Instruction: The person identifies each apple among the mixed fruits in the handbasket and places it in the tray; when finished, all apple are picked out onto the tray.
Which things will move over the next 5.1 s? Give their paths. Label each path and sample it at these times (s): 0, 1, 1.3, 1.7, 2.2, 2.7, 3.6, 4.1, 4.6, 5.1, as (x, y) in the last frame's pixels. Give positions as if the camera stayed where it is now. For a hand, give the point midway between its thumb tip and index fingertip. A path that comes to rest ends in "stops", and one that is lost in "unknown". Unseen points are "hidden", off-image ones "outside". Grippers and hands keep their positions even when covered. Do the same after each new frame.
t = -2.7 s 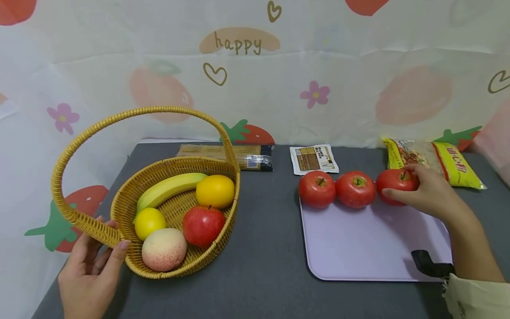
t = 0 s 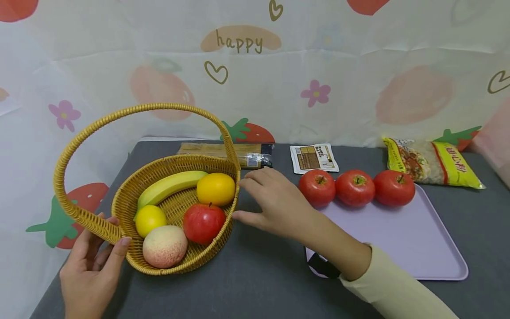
red apple: (204, 223) (202, 221) (200, 219) (183, 214) (164, 218) (163, 219) (172, 219) (191, 218) (207, 227) (242, 222)
right hand: (235, 199) (199, 222) (198, 219) (183, 214) (166, 223) (168, 211) (176, 214) (194, 214) (210, 221) (241, 216)

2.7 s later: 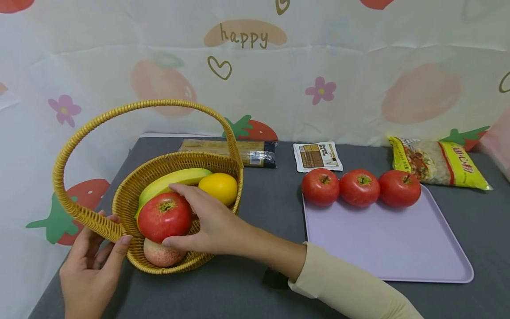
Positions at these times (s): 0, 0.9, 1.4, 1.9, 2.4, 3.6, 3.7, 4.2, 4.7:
red apple: (165, 218) (174, 218) (193, 217) (210, 227) (245, 222) (329, 210) (331, 211) (330, 220) hidden
right hand: (170, 210) (178, 213) (197, 213) (213, 221) (245, 216) (323, 204) (324, 204) (323, 214) unknown

